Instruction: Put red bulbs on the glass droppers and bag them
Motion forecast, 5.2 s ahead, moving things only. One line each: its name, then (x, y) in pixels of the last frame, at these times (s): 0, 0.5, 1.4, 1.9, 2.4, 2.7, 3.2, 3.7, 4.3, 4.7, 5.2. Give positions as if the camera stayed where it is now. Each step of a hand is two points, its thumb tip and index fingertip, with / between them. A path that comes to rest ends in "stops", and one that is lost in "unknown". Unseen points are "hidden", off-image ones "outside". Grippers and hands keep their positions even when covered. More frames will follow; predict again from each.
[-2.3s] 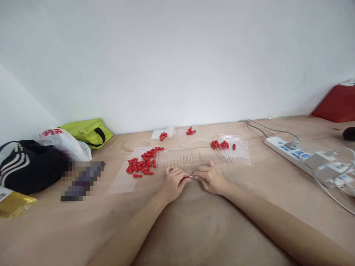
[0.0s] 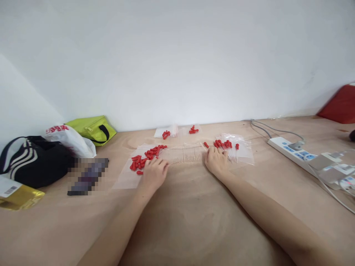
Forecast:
red rubber bulb: hidden (167, 169) (186, 171) (189, 174) (190, 177) (190, 177) (188, 177) (189, 178) (188, 169) (212, 145) (214, 143)
clear glass dropper tube: hidden (207, 158) (197, 170) (198, 173) (199, 176) (198, 175) (198, 176) (197, 177) (198, 171) (215, 151) hidden
left hand: (167, 165)/(168, 167) (168, 169)/(168, 171) (190, 173)/(189, 174) (191, 175)/(190, 178) (192, 177)/(190, 180) (192, 177)/(191, 181) (193, 178)/(190, 180) (193, 178)/(191, 180) (190, 176)/(189, 166) (188, 175)/(188, 163) (188, 175)/(188, 169)
right hand: (208, 153)/(210, 153) (215, 164)/(209, 161) (204, 171)/(200, 173) (206, 171)/(201, 174) (204, 175)/(203, 178) (203, 172)/(202, 176) (201, 175)/(201, 179) (199, 175)/(200, 181) (202, 172)/(202, 173) (218, 151)/(217, 151) (210, 152)/(213, 154)

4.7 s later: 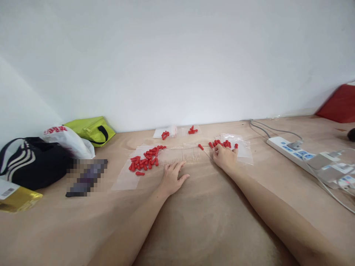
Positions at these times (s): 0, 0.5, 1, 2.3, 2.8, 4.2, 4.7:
glass dropper with red bulb: (204, 150) (205, 150) (212, 146) stops
glass dropper with red bulb: (236, 149) (236, 149) (236, 149) (229, 144) (230, 147) stops
red rubber bulb: (140, 174) (140, 174) (140, 174) (140, 174) (141, 174) (183, 170) (183, 170)
clear glass dropper tube: hidden hidden hidden hidden hidden (199, 158) (194, 169)
left hand: (187, 175)/(187, 164) (187, 175)/(187, 169) (187, 175)/(187, 171) (188, 176)/(187, 173) (144, 174)/(143, 171) (184, 170)/(187, 170) (186, 171)/(187, 172)
right hand: (217, 151)/(216, 152) (209, 152)/(213, 154) (216, 150)/(216, 157) (215, 143)/(219, 143) (213, 164)/(215, 166) (204, 161)/(200, 159) (201, 171)/(196, 170)

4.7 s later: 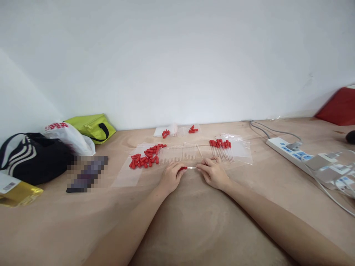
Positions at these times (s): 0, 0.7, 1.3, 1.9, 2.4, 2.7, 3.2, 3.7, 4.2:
red rubber bulb: (183, 168) (187, 175) (186, 177) (191, 157) (208, 143) stops
clear glass dropper tube: (194, 168) (196, 173) (194, 176) (200, 160) (211, 148) (211, 149) (211, 150) stops
left hand: (186, 170)/(187, 170) (189, 175)/(189, 177) (190, 177)/(188, 178) (182, 168)/(182, 159) (189, 177)/(193, 175) (189, 177)/(193, 175) (185, 171)/(186, 171) (158, 154)/(157, 154) (142, 153)/(143, 154)
right hand: (201, 169)/(196, 168) (200, 171)/(197, 173) (197, 175)/(198, 179) (204, 163)/(201, 162) (211, 149)/(211, 149) (204, 150)/(205, 151) (203, 150)/(206, 151) (203, 169)/(206, 170) (202, 168)/(205, 170)

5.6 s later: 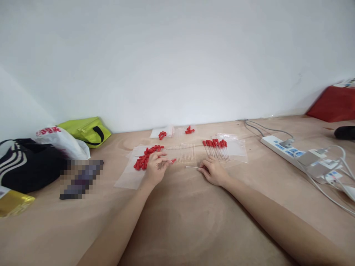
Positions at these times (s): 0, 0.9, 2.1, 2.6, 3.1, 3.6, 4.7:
red rubber bulb: (173, 161) (181, 169) (184, 174) (185, 175) (181, 174) (180, 173) (204, 143)
clear glass dropper tube: (194, 167) (194, 166) (192, 174) (191, 175) (190, 173) (190, 173) hidden
left hand: (169, 161)/(170, 163) (183, 170)/(182, 170) (187, 175)/(187, 178) (188, 176)/(187, 178) (185, 174)/(184, 177) (185, 174)/(184, 172) (183, 173)/(185, 172)
right hand: (199, 169)/(202, 170) (197, 166)/(198, 169) (195, 171)/(195, 176) (191, 172)/(192, 178) (193, 172)/(194, 176) (193, 173)/(194, 177) (199, 150)/(201, 152)

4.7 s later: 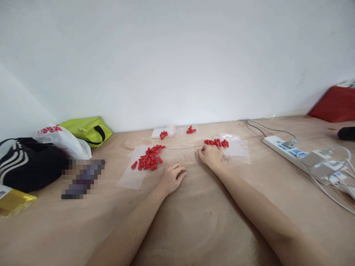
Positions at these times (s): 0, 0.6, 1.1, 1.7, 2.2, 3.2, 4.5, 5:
red rubber bulb: hidden hidden hidden (183, 168) (185, 169) (188, 173) stops
clear glass dropper tube: hidden (199, 149) (207, 159) (194, 166) (195, 167) (195, 171) stops
left hand: (185, 173)/(187, 172) (150, 152)/(150, 154) (148, 152)/(145, 148) (183, 171)/(185, 170) (185, 170)/(188, 170) (189, 174)/(189, 176) stops
right hand: (201, 149)/(203, 152) (202, 154)/(204, 156) (208, 161)/(210, 163) (202, 167)/(197, 167) (201, 167)/(197, 168) (201, 169)/(196, 172) (200, 170)/(198, 174) (198, 172)/(196, 176)

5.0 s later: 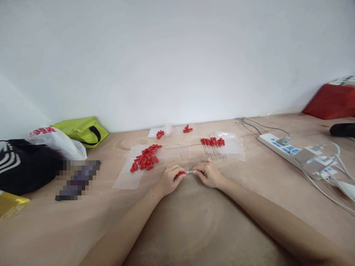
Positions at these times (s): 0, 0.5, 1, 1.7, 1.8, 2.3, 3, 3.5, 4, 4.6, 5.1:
red rubber bulb: (181, 174) (180, 165) (200, 141) (196, 141) stops
clear glass dropper tube: (191, 172) (191, 166) (202, 147) hidden hidden hidden (201, 150) stops
clear glass dropper tube: hidden hidden hidden hidden hidden hidden (200, 158) (193, 164) (192, 167) (192, 170) (192, 173)
left hand: (185, 174)/(186, 175) (180, 170)/(181, 160) (183, 173)/(184, 171) (183, 173)/(185, 171) (183, 173)/(185, 171) (161, 159)/(157, 159) (182, 172)/(186, 170) (183, 168)/(184, 168) (184, 168)/(187, 170) (186, 173)/(187, 175) (187, 175)/(187, 177)
right hand: (194, 170)/(192, 175) (194, 168)/(193, 167) (202, 147)/(204, 147) (190, 150)/(192, 153) (191, 150)/(193, 153) (201, 150)/(203, 152) (206, 162)/(201, 162) (199, 166)/(195, 167) (197, 168)/(193, 168) (198, 169)/(193, 171) (196, 172)/(194, 176)

